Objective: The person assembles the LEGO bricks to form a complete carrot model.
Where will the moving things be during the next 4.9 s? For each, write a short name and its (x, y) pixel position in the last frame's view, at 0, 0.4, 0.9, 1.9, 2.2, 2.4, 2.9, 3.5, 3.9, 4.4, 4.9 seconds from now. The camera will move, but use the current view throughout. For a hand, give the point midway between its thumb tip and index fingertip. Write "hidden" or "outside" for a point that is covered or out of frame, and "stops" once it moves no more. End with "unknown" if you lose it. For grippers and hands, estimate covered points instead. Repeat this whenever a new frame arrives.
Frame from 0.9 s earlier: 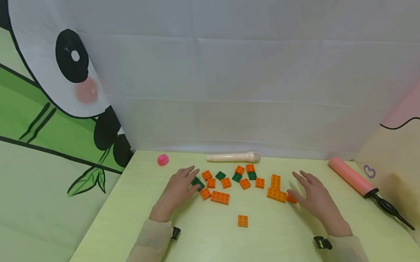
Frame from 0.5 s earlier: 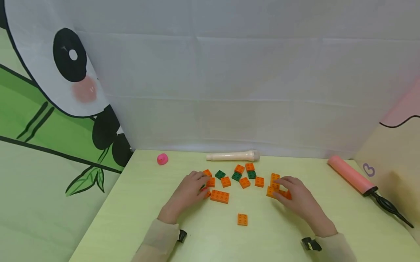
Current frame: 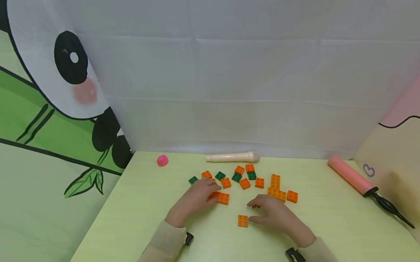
long orange brick: (221, 198) (222, 198) (222, 198) (229, 194) (233, 194) stops
small orange square brick: (243, 221) (243, 219) (240, 213) (233, 201) (235, 202) (236, 202) hidden hidden hidden hidden hidden
left hand: (214, 194) (215, 197) (215, 197) (221, 193) (224, 194) (225, 195) (224, 195) (224, 197) stops
right hand: (242, 212) (237, 219) (235, 213) (228, 199) stops

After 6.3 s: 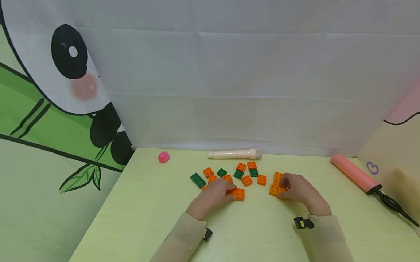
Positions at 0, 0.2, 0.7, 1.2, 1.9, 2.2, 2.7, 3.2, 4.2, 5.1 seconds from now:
long orange brick: (238, 194) (238, 194) (237, 194) (238, 195) (235, 199) (235, 200) (233, 200) (232, 199) (233, 195) (230, 200)
long yellow-orange brick: (277, 191) (277, 191) (277, 191) (270, 187) (249, 193) (245, 194) (244, 194) (243, 195) (245, 191) (242, 198)
right hand: (273, 191) (272, 192) (271, 192) (262, 188) (240, 194) (237, 193) (236, 195) (234, 195) (236, 191) (233, 197)

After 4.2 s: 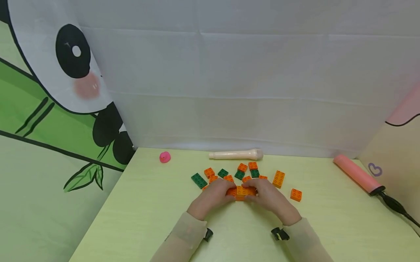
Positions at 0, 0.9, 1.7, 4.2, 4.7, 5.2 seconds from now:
long yellow-orange brick: (279, 179) (279, 179) (279, 179) hidden (286, 190) (277, 183)
left hand: (230, 194) (227, 198) (227, 199) (277, 195) (277, 191) (272, 180)
right hand: (238, 192) (235, 198) (233, 199) unknown

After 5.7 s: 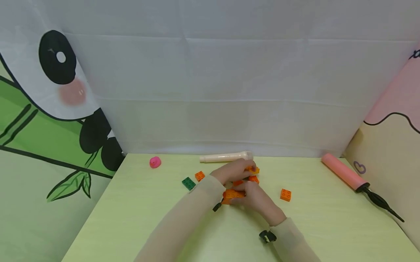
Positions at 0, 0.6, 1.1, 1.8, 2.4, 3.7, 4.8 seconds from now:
long orange brick: (228, 198) (228, 199) (231, 200) (230, 204) (231, 206) stops
long yellow-orange brick: (253, 171) (244, 172) (236, 177) (227, 193) (225, 199) stops
left hand: (248, 172) (235, 174) (229, 176) (219, 189) (218, 197) (219, 199) (222, 199)

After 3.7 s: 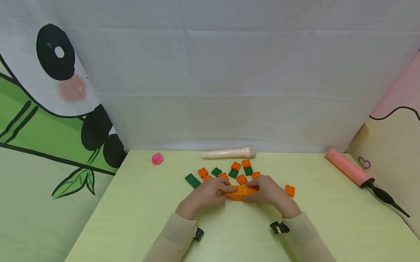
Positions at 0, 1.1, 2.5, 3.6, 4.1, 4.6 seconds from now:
small orange square brick: (207, 178) (207, 178) (208, 181) (209, 181) (221, 183) (226, 186)
left hand: (225, 191) (227, 192) (203, 184) (205, 184) (220, 184) (224, 187)

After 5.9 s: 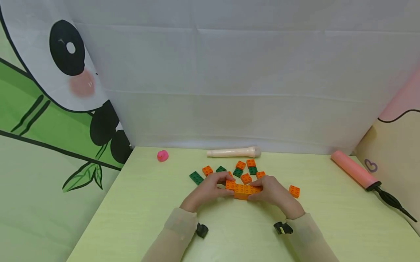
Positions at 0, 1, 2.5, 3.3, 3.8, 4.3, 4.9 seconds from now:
small orange square brick: (294, 191) (294, 191) (290, 194) (267, 188) (259, 192) stops
right hand: (242, 192) (242, 192) (281, 194) (257, 189) (249, 192) stops

